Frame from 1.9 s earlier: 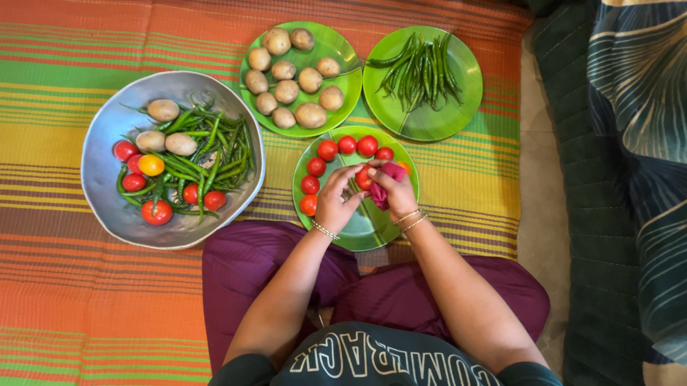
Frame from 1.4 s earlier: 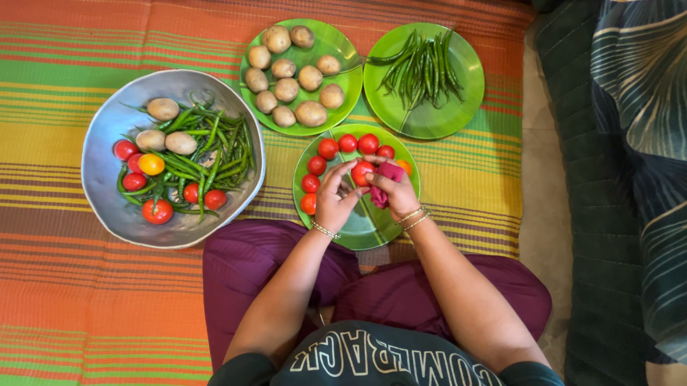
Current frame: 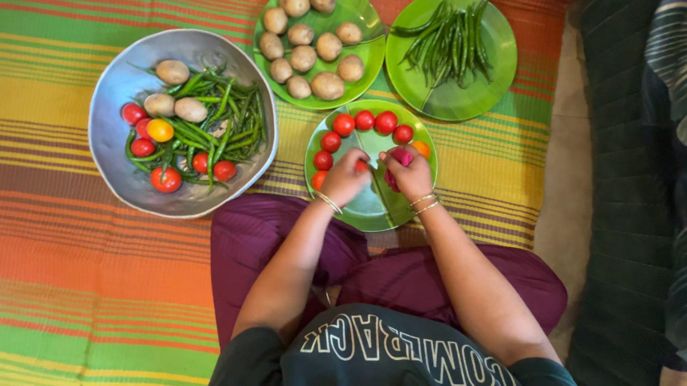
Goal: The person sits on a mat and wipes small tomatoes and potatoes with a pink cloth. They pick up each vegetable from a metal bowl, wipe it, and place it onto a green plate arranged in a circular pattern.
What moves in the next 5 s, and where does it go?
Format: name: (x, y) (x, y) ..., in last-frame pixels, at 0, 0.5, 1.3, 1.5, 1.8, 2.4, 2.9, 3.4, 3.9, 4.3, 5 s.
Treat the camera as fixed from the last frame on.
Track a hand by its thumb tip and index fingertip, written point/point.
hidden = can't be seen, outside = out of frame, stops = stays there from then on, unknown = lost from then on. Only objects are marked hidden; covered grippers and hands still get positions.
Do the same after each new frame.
pink cloth: (398, 165) (397, 170) (392, 168) (392, 169) (393, 164) (411, 225) (429, 222) (470, 213) (489, 249) (504, 271) (463, 237)
small red tomato: (361, 167) (364, 178) (368, 193) stops
small red tomato: (224, 170) (224, 170) (233, 163) (235, 161) (238, 158) (390, 233) (411, 213) (464, 200) (480, 242) (492, 266) (452, 224)
left hand: (368, 172)/(366, 160) (374, 213)/(379, 205) (216, 152)/(206, 161) (233, 152)/(217, 160) (248, 158)/(225, 155) (385, 237)/(390, 210) (373, 338)/(380, 333) outside outside outside (460, 337)/(458, 306)
right hand: (383, 156)/(391, 159) (382, 163)/(389, 163) (377, 162)/(382, 161) (375, 162)/(381, 161) (376, 161)/(384, 158) (399, 214)/(372, 193) (413, 219)/(409, 192) (459, 205)/(469, 179) (472, 246)/(484, 209) (493, 270)/(504, 218) (463, 223)/(462, 200)

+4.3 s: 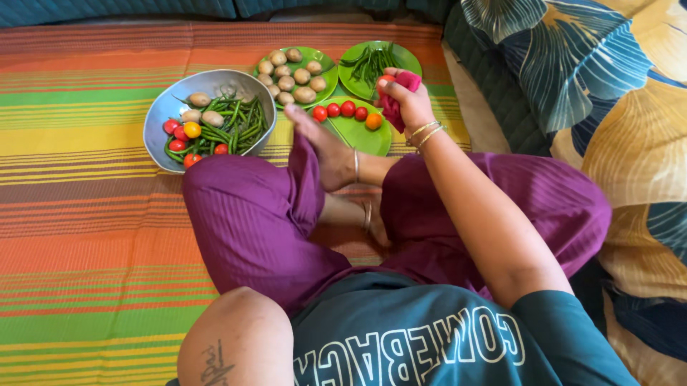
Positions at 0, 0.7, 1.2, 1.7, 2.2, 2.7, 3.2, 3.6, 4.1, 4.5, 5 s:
pink cloth: (398, 96) (396, 140) (393, 131) (367, 135) (368, 129) (364, 136) (369, 136) (366, 137) (359, 139) (368, 135) (361, 138)
small red tomato: (385, 83) (384, 128) (373, 128) (354, 130) (352, 128) (352, 132) (356, 131) (351, 139) stops
left hand: (379, 211)/(379, 186) (378, 112)/(370, 92) (383, 125)/(369, 118) (349, 128)/(348, 127) (357, 128)/(348, 121) (350, 131)/(352, 125) (358, 131)/(355, 138) (344, 129)/(349, 138) (348, 126)/(346, 131) (352, 127)/(353, 138) (346, 131)/(344, 127)
right hand: (385, 81)/(387, 69) (390, 125)/(388, 118) (383, 119)/(386, 127) (358, 123)/(352, 124) (360, 120)/(364, 127) (353, 129)/(353, 122) (362, 125)/(360, 125) (357, 130)/(357, 132) (349, 130)/(350, 126) (363, 124)/(362, 134) (351, 130)/(352, 126)

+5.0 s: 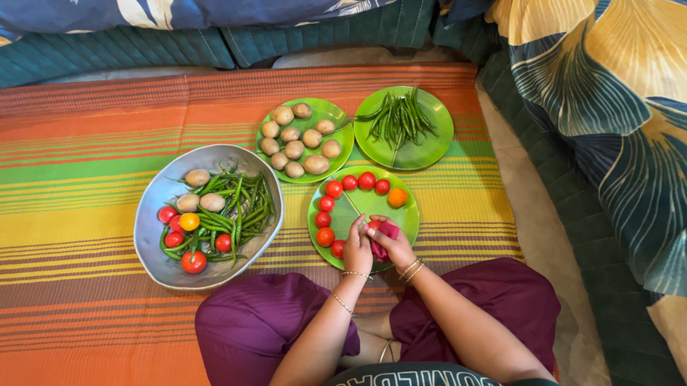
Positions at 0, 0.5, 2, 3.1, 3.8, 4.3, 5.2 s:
left hand: (365, 228)/(363, 216) (371, 226)/(374, 228) (369, 225)/(372, 222) (362, 225)/(373, 228) (371, 227)/(374, 224) stops
right hand: (373, 230)/(372, 219) (381, 223)/(383, 227) (384, 221)/(384, 229) (378, 223)/(377, 227) (381, 221)/(388, 231) (386, 220)/(385, 217) (384, 220)/(382, 226)

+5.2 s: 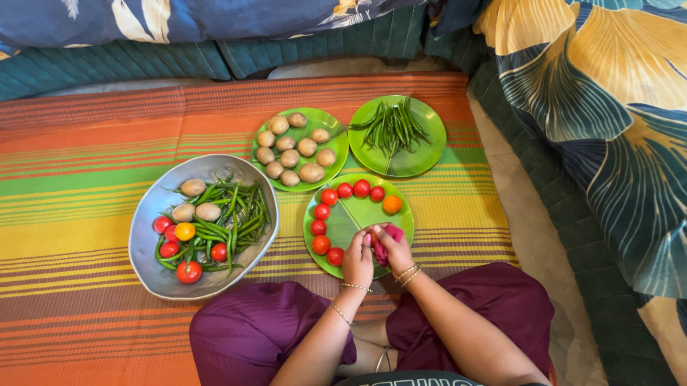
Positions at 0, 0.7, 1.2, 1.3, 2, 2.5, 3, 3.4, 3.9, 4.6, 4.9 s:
small red tomato: (368, 239) (367, 239) (367, 239) (370, 234) (362, 234) (361, 234) (359, 237) (365, 251) (366, 258) (366, 268) (366, 268)
left hand: (369, 236)/(369, 228) (364, 239)/(364, 232) (364, 237)/(367, 239) (366, 238)/(365, 238) (362, 234)/(362, 232) (353, 232)/(361, 232) (362, 236)/(356, 235) (374, 261)/(364, 245) (382, 271)/(373, 250) (355, 241)/(352, 227) (259, 195)/(256, 186)
right hand: (378, 228)/(376, 234) (374, 233)/(369, 233) (374, 232)/(371, 230) (372, 234)/(370, 228) (367, 237)/(370, 219) (373, 230)/(372, 216) (378, 223)/(380, 223) (375, 226)/(377, 226) (375, 231)/(379, 230) (369, 245)/(373, 243) (364, 249)/(370, 247)

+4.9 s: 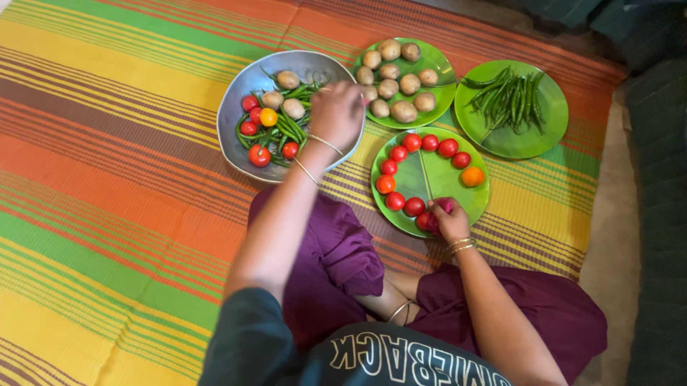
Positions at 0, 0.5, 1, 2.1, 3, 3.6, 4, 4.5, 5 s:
pink cloth: (441, 209) (445, 212) (444, 216) (469, 210) (435, 208) (433, 211) (456, 188) (456, 183) (430, 195)
small light brown potato: (293, 108) (290, 111) (290, 111) (432, 202) hidden hidden (429, 219) (432, 214) (430, 210)
left hand: (360, 105)/(360, 95) (313, 128)/(304, 103) (302, 116)/(299, 100) (424, 186)/(433, 194) (426, 188)/(436, 195) (433, 203)/(440, 204) (428, 196)/(437, 214) (430, 198)/(435, 215) (411, 188)/(428, 192)
right hand: (430, 203)/(436, 204) (435, 204)/(441, 203) (434, 208)/(440, 207) (463, 200)/(474, 185) (420, 206)/(431, 182) (419, 210)/(427, 187) (446, 189)/(460, 170) (444, 184)/(452, 172) (414, 203)/(439, 175)

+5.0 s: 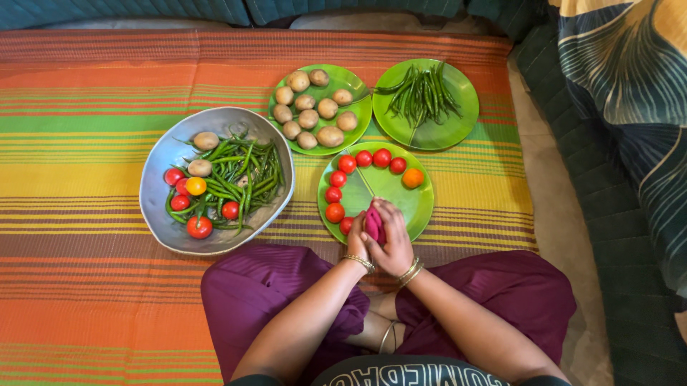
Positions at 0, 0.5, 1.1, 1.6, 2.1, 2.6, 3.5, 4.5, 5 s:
pink cloth: (374, 224) (395, 209) (397, 206) (394, 208) (394, 206) (396, 204) (369, 230) (404, 209) (383, 219)
left hand: (361, 213)/(378, 211) (373, 211)/(386, 221) (371, 211)/(384, 222) (368, 210)/(383, 212) (370, 207)/(382, 222) (377, 213)/(391, 216) (354, 204)/(372, 208) (386, 219)/(392, 232) (361, 205)/(366, 216)
right hand: (362, 235)/(376, 203) (380, 215)/(393, 192) (387, 211)/(389, 198) (385, 213)/(385, 201) (388, 207)/(381, 200) (398, 204)/(386, 201) (358, 239)/(364, 210) (398, 202)/(396, 207) (368, 226)/(377, 204)

